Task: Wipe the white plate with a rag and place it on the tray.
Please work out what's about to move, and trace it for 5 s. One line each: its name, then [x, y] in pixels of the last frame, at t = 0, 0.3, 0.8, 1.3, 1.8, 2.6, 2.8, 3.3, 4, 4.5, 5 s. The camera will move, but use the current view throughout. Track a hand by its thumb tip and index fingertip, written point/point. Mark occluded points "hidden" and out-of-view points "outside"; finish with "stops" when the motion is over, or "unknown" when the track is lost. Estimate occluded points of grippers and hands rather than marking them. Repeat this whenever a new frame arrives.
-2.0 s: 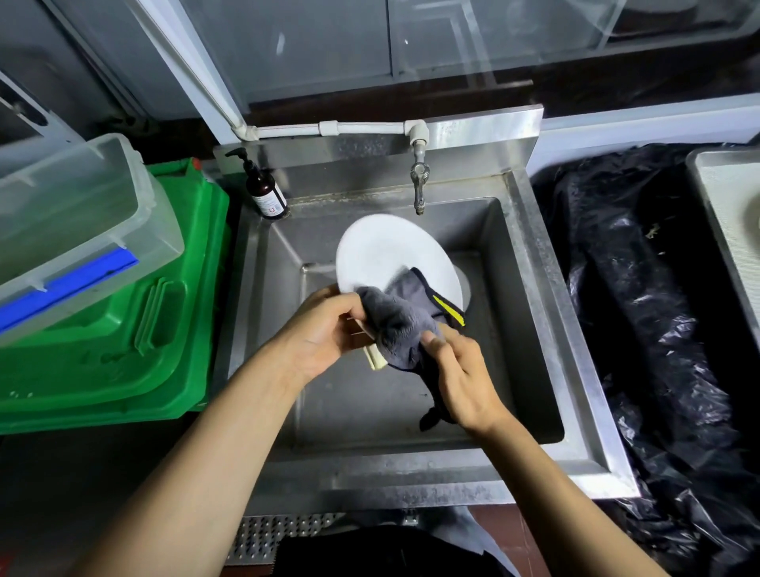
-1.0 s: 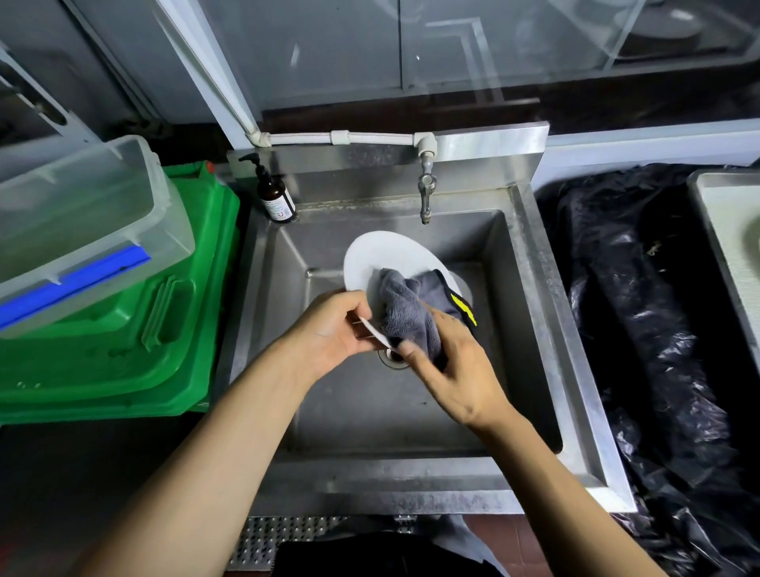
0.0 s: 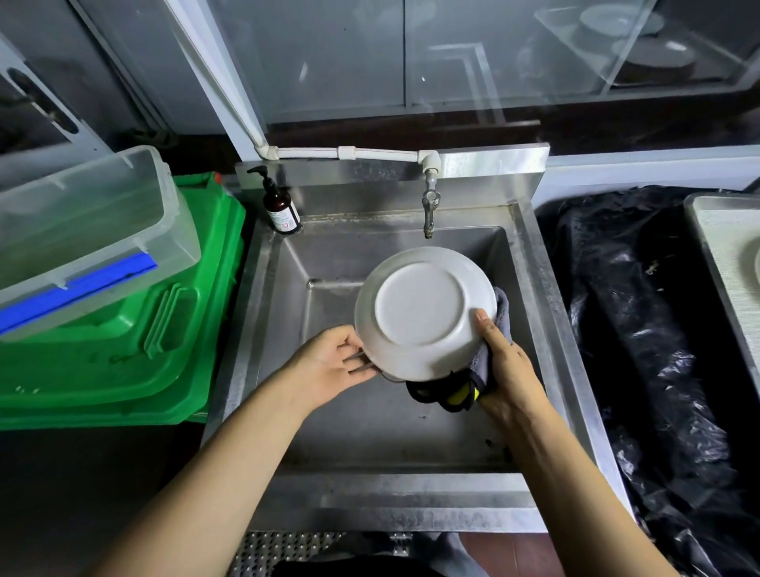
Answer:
white plate: [424, 313] [427, 304] [428, 304] [417, 325] [409, 335] [395, 324] [397, 268] [392, 279] [402, 300] [401, 322] [407, 320]
gray rag with yellow patch: [473, 369] [473, 372] [473, 378] [494, 306] [437, 274] [409, 282] [407, 303] [437, 326] [455, 286] [423, 258] [434, 256]
left hand: [362, 348]/[371, 337] [371, 342]/[382, 307] [387, 335]/[395, 301] [381, 346]/[401, 314] [384, 345]/[407, 322] [389, 308]/[397, 290] [381, 300]/[395, 286] [361, 311]/[373, 279] [377, 334]/[400, 304] [382, 343]/[408, 317] [382, 347]/[411, 310]
right hand: [473, 313]/[472, 298] [478, 311]/[479, 290] [481, 316]/[480, 296] [482, 308]/[474, 312] [433, 297]/[431, 274] [415, 316]/[403, 328] [415, 342]/[396, 323] [436, 356]/[431, 336] [446, 304]/[446, 286] [429, 271]/[417, 250] [434, 273]/[428, 250]

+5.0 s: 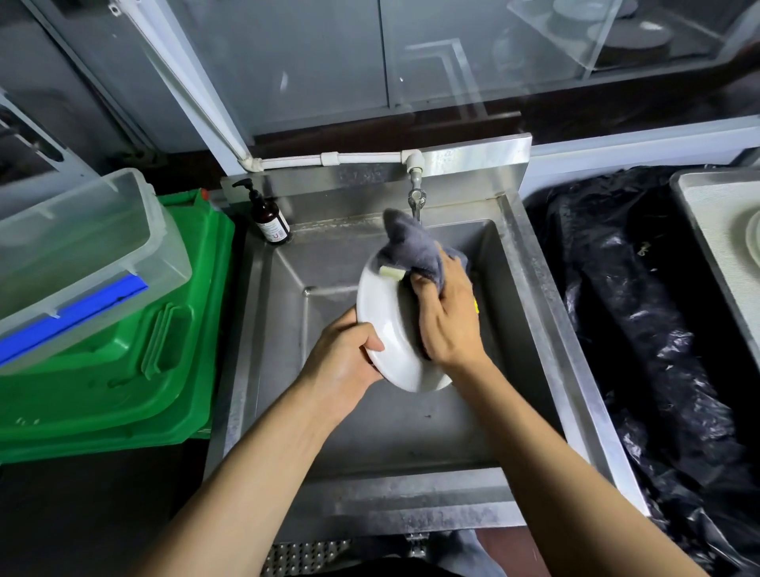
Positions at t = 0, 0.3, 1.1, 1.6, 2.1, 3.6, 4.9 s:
white plate: [398, 321] [397, 317] [389, 281] [404, 306] [439, 349] [448, 324] [742, 302]
gray rag with yellow patch: [418, 256] [432, 269] [415, 319] [472, 278] [473, 259] [565, 365] [565, 365]
left hand: [375, 350]/[401, 311] [375, 350]/[399, 316] [365, 332]/[384, 288] [371, 346]/[384, 312] [398, 371]/[421, 334] [381, 329]/[399, 345] [691, 295]/[685, 279]
right hand: [422, 272]/[414, 250] [426, 291]/[423, 262] [418, 356]/[423, 312] [470, 293]/[456, 288] [488, 267]/[483, 287] [514, 308]/[515, 324] outside

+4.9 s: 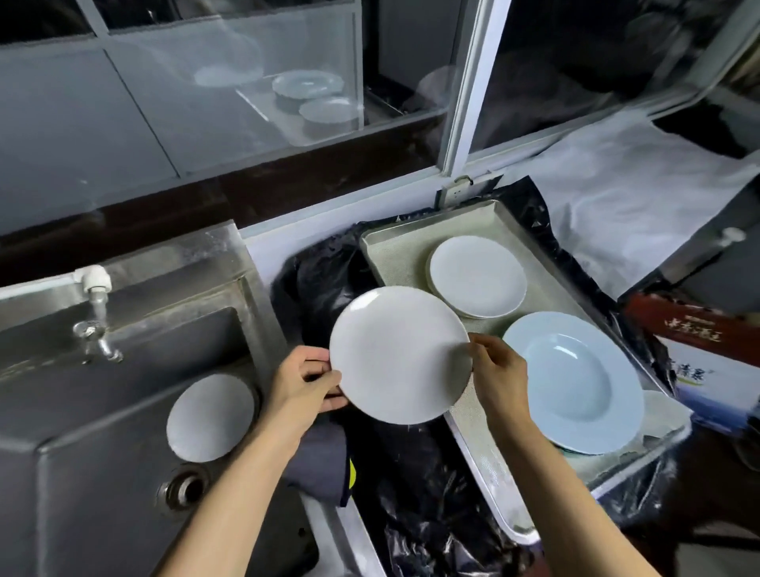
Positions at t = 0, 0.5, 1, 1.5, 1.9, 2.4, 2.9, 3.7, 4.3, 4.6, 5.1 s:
white plate: [400, 353] [473, 298] [478, 278] [479, 274] [479, 274] [479, 274] [479, 274] hidden hidden hidden hidden
white plate: [210, 416] [210, 416] [210, 416] [210, 416] [210, 416] [210, 416] [210, 416] [210, 416] [207, 418] [181, 443] [162, 502]
left hand: [342, 372]/[338, 357] [430, 311]/[427, 298] [439, 294]/[439, 285] [433, 294]/[439, 276] [377, 318]/[388, 295] [203, 426]/[221, 396] [53, 543]/[75, 510] [158, 464]/[163, 444] [172, 450]/[175, 440] [141, 490]/[135, 473] [134, 560]/[124, 557]
right hand: [477, 347]/[466, 337] [534, 300]/[523, 288] [528, 277]/[521, 272] [499, 289]/[500, 270] [436, 307]/[429, 286] [293, 381]/[282, 361] [172, 500]/[165, 476] [234, 433]/[240, 411] [246, 421]/[251, 408] [221, 439]/[223, 426] [190, 460]/[195, 468]

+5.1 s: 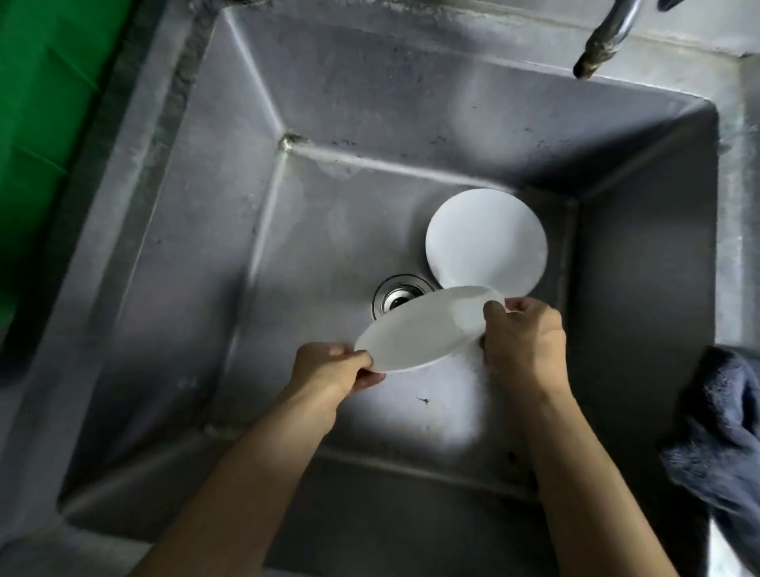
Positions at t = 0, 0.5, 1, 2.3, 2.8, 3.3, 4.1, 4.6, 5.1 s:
gray rag with yellow patch: [718, 446] [718, 446] [718, 446] [738, 399] outside outside outside outside outside
white plate: [429, 328] [416, 334] [404, 328] [568, 408] [684, 440] hidden hidden hidden hidden
left hand: [364, 365]/[365, 360] [352, 378]/[350, 371] [385, 383]/[387, 355] [446, 489]/[505, 406] [507, 546]/[588, 487] unknown
right hand: [500, 310]/[491, 321] [483, 327]/[485, 343] [473, 383]/[468, 368] [734, 468]/outside outside outside unknown

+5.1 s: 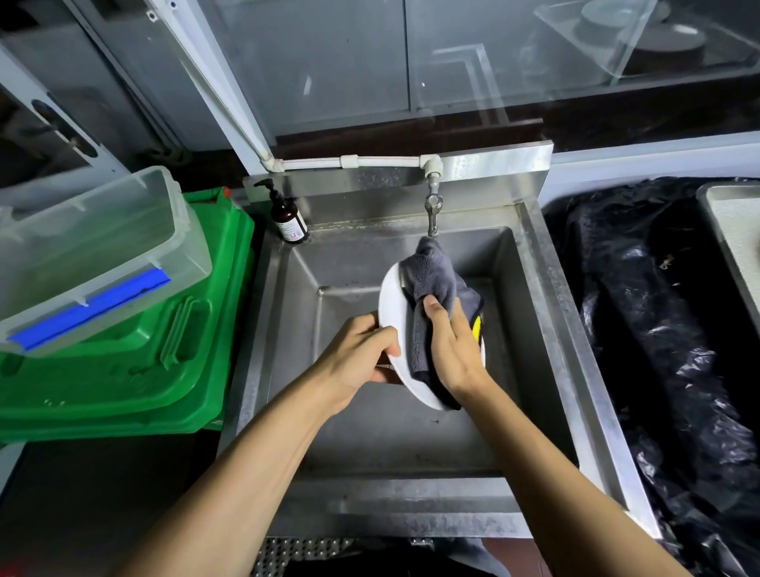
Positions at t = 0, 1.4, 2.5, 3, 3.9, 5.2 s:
gray rag with yellow patch: [436, 300] [451, 292] [404, 316] [404, 325] [432, 331] [479, 346]
white plate: [413, 338] [418, 318] [428, 316] [424, 319] [395, 298] [410, 315]
left hand: [394, 350]/[405, 345] [384, 340]/[394, 331] [379, 343]/[393, 328] [375, 346]/[389, 333] [358, 321]/[371, 304] [357, 350]/[368, 336]
right hand: [423, 301]/[411, 296] [458, 289]/[467, 260] [404, 319]/[392, 294] [413, 333]/[398, 354] [439, 341]/[424, 315] [463, 314]/[454, 319]

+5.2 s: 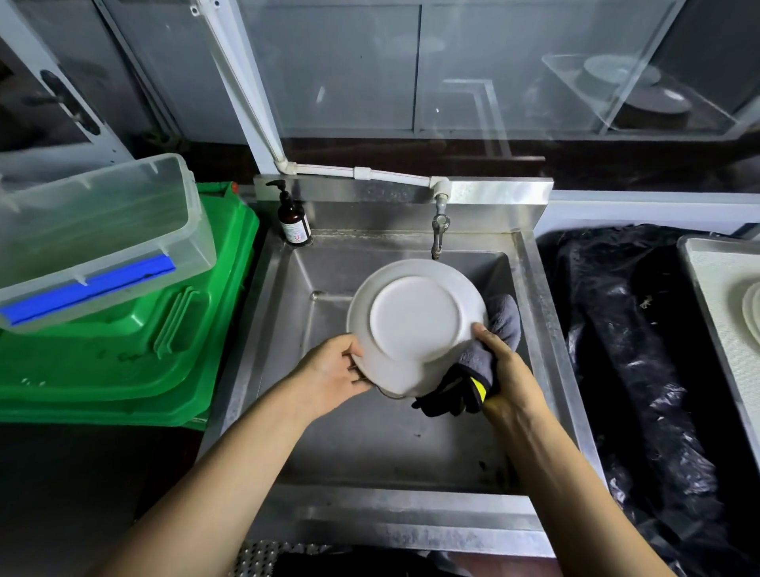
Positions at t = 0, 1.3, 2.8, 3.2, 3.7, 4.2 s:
gray rag with yellow patch: [479, 363] [442, 299] [445, 326] [472, 321] [480, 310] [431, 288]
white plate: [416, 327] [419, 359] [408, 309] [419, 323] [431, 321] [423, 346]
left hand: [362, 355]/[372, 343] [386, 366]/[415, 338] [388, 342]/[406, 306] [391, 352]/[410, 321] [399, 353]/[427, 327] [401, 356]/[421, 340]
right hand: [467, 331]/[456, 334] [444, 309]/[432, 291] [436, 342]/[433, 314] [472, 325]/[453, 328] [477, 316]/[457, 324] [439, 295]/[427, 266]

